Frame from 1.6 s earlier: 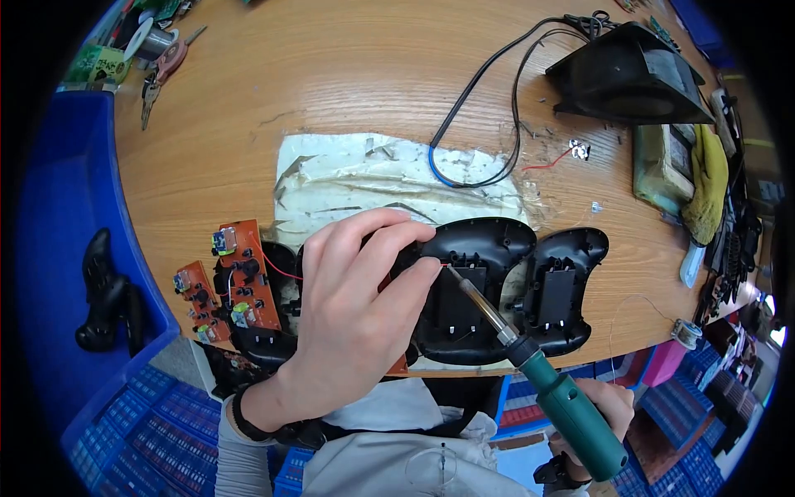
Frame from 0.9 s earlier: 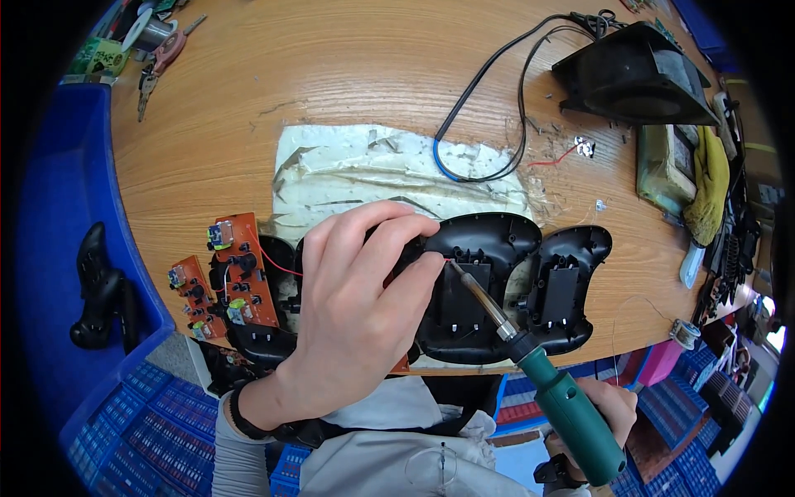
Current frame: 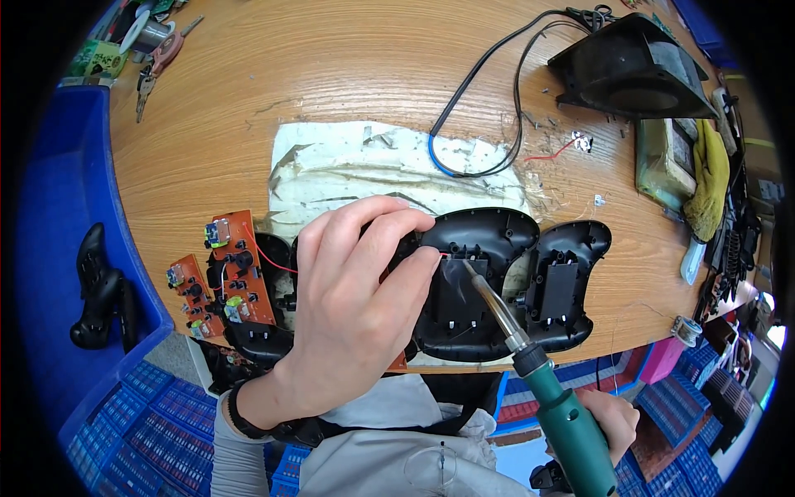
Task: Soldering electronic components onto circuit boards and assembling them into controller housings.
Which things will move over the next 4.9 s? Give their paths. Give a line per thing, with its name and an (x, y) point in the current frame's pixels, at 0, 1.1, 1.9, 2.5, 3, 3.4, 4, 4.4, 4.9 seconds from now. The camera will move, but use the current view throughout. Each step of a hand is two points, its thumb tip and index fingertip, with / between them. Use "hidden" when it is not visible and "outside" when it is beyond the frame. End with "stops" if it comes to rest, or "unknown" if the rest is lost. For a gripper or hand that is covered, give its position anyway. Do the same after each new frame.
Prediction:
green soldering gun: (565, 422) (589, 390) (584, 382) (616, 383) (618, 389) (616, 391) (613, 410) (616, 418) (620, 416)
orange circuit board with joysticks: hidden outside outside (414, 75) (615, 300) (581, 282) (545, 277) (534, 270) (526, 268)
right hand: (537, 428)/(568, 400) (571, 421)/(582, 382) (558, 406)/(573, 364) (580, 399)/(607, 364) (585, 403)/(606, 369) (583, 404)/(602, 375) (585, 431)/(597, 404) (600, 435)/(605, 400) (604, 431)/(608, 399)

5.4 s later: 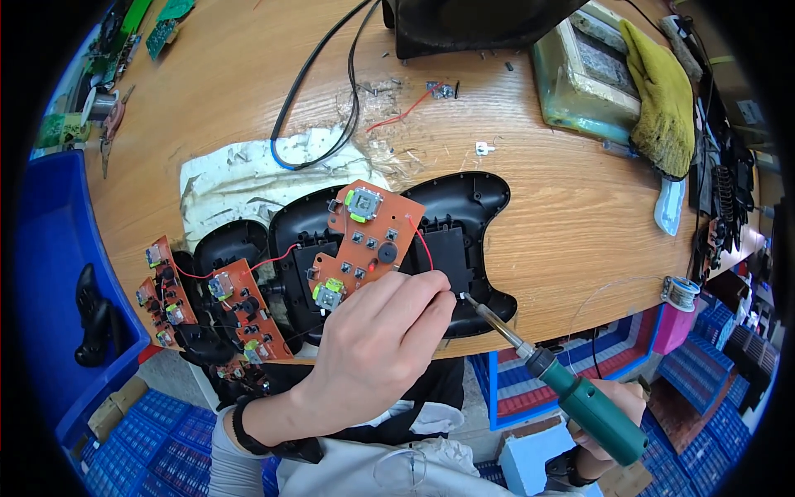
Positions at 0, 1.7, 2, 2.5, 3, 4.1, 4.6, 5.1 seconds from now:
green soldering gun: (594, 410) (607, 422) (605, 420) (607, 413) (608, 399) (609, 378) (610, 366) (579, 382)
orange circuit board with joysticks: (368, 242) (364, 240) (361, 241) (361, 210) (367, 247) (362, 234) (313, 210) (292, 215)
left hand: (418, 320)/(441, 297) (421, 329)/(439, 297) (418, 324)/(441, 295) (364, 270)/(393, 248) (360, 255)/(382, 222) (380, 265)/(411, 238) (376, 259)/(378, 231) (394, 251)/(397, 235)
right hand: (586, 410)/(585, 391) (579, 448)/(604, 397) (584, 441)/(601, 395) (583, 438)/(588, 387) (581, 431)/(584, 371) (578, 413)/(578, 359) (579, 398)/(590, 344) (543, 404)/(567, 352)

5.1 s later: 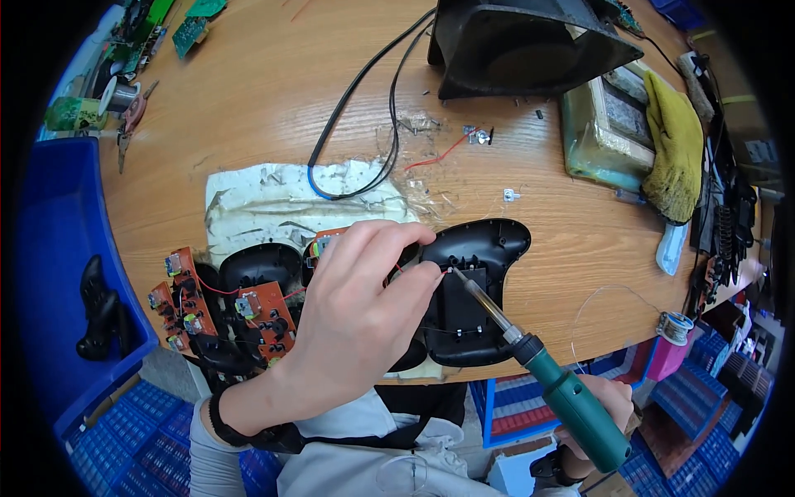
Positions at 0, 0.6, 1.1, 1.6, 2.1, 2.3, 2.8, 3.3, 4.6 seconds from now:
green soldering gun: (576, 408) (569, 411) (567, 412) (560, 423) (631, 388) (630, 361) (625, 355) (617, 328) (403, 403)
left hand: (421, 283)/(426, 270) (420, 283)/(426, 273) (418, 283)/(424, 273) (418, 281)/(423, 271) (422, 283)/(426, 273) (420, 282)/(422, 272) (424, 285)/(426, 273) (267, 296)/(219, 226) (265, 303)/(244, 285)
right hand: (543, 426)/(567, 380) (538, 422)/(565, 381) (537, 421)/(564, 384) (539, 427)/(568, 398) (595, 431)/(603, 376) (611, 404)/(588, 359) (588, 396)/(575, 353) (558, 374)/(562, 308) (383, 429)/(378, 373)

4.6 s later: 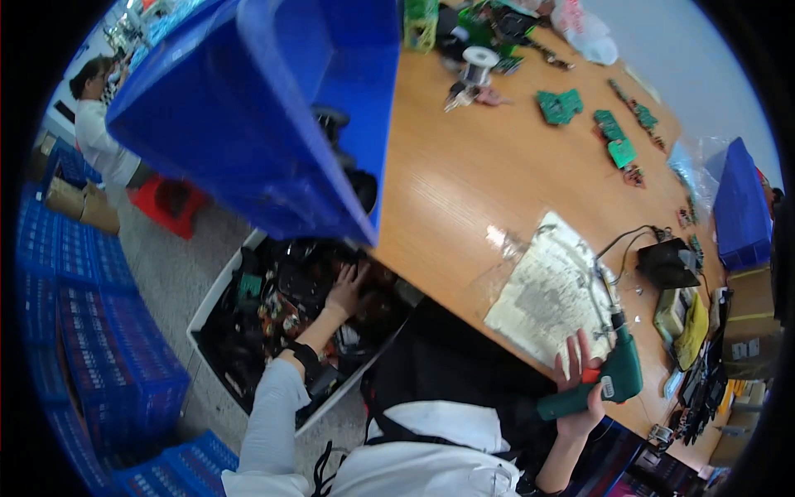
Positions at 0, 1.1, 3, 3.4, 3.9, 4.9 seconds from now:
green soldering gun: (620, 369) (609, 355) (616, 349) (623, 350) stops
left hand: (376, 297)/(371, 268) (354, 277)/(359, 253) (266, 315)/(254, 305) (264, 297)/(257, 278) (374, 267)/(362, 240) (237, 304)/(232, 309)
right hand: (599, 388)/(590, 365) (589, 372)/(580, 348) (596, 368)/(592, 344) (601, 368)/(596, 345) (603, 375)/(602, 349) (607, 369)/(605, 343)

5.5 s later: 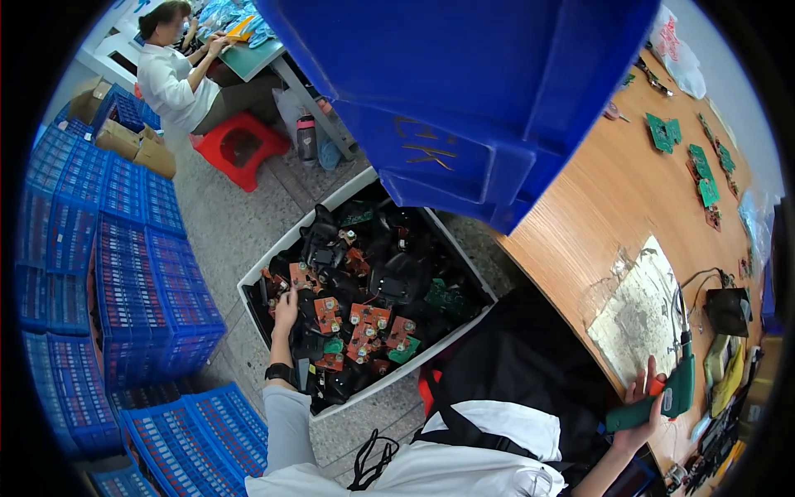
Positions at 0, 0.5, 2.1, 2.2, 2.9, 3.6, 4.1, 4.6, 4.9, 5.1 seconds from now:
green soldering gun: (678, 385) (680, 413) (668, 441) (669, 440) (670, 437) (675, 439) (674, 437) (680, 420) (690, 400) (678, 411)
large blue plastic bin: (460, 93) (460, 93) (460, 93) (460, 93) (460, 93) (460, 93) (451, 22) (277, 43) hidden hidden
black controller back shell: hidden (427, 112) (427, 112) (427, 112) (557, 185) (604, 276) (640, 289) stops
black controller back shell: hidden hidden (659, 235) (665, 240) (678, 324) stops
black controller back shell: hidden hidden hidden hidden (549, 226) (563, 264) (586, 269) stops
left hand: (286, 288)/(280, 289) (475, 394)/(496, 373) (608, 259)/(638, 234) (622, 277)/(657, 251) (608, 234)/(609, 189) (612, 299)/(626, 252) outside unknown
right hand: (661, 394)/(662, 371) (661, 427)/(661, 400) (651, 444)/(657, 423) (653, 446)/(658, 424) (654, 442)/(658, 423) (661, 444)/(666, 425) (662, 440)/(667, 418) (668, 419)/(675, 403) (681, 400)/(684, 381) (682, 401)/(685, 389)

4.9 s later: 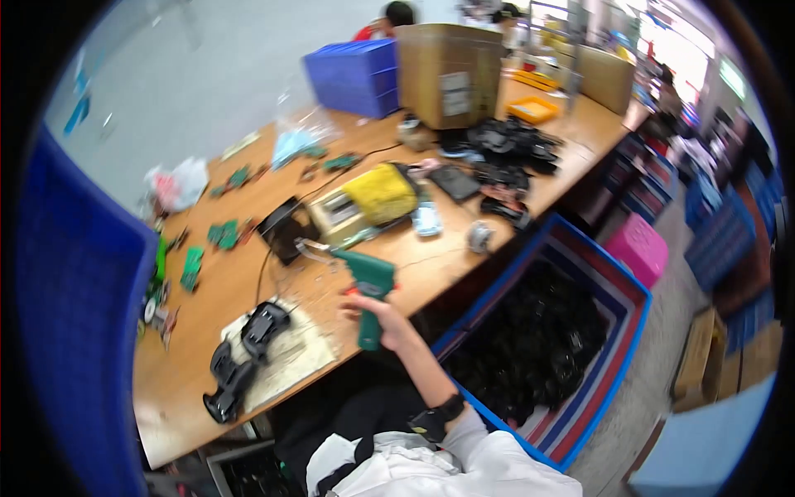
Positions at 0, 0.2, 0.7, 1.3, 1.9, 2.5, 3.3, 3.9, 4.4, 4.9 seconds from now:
green soldering gun: (370, 276) (385, 287) (365, 273) (406, 276) (422, 279) (421, 283) (467, 271) (468, 264) hidden hidden
large blue plastic bin: (75, 323) (217, 213) (594, 319) (527, 338) (527, 338) (527, 338) hidden hidden hidden hidden
black controller back shell: (265, 328) (265, 328) (265, 328) (265, 328) (265, 328) (283, 326) hidden hidden hidden hidden
green and orange circuit boards: (342, 162) (342, 162) (342, 162) (342, 162) (342, 162) (342, 162) (358, 170) (280, 235) stops
orange circuit board: (314, 173) (314, 173) (314, 173) (314, 173) (314, 173) (314, 173) (325, 182) (257, 259) stops
green circuit board: (320, 152) (320, 152) (320, 152) (320, 152) (320, 152) (320, 152) (328, 159) (300, 198) stops
bunch of green and orange circuit boards: (247, 176) (247, 176) (247, 176) (247, 176) (247, 176) (247, 176) (247, 176) (247, 176) (254, 185) (251, 250)
left hand: (83, 322)/(76, 286) (95, 252)/(99, 183) (579, 280)/(586, 255) (239, 383)/(213, 357) (259, 408)/(233, 361) (307, 378)/(300, 357) (358, 175)/(359, 160) (268, 196)/(262, 194) (270, 187)/(258, 178) (236, 197)/(228, 189)
right hand: (358, 296)/(348, 290) (361, 293)/(355, 288) (358, 292)/(352, 282) (390, 294)/(381, 282) (410, 299)/(405, 284) (412, 309)/(408, 294) (454, 321)/(450, 305) (453, 313)/(448, 297) (453, 309)/(449, 298) (456, 307)/(453, 300)

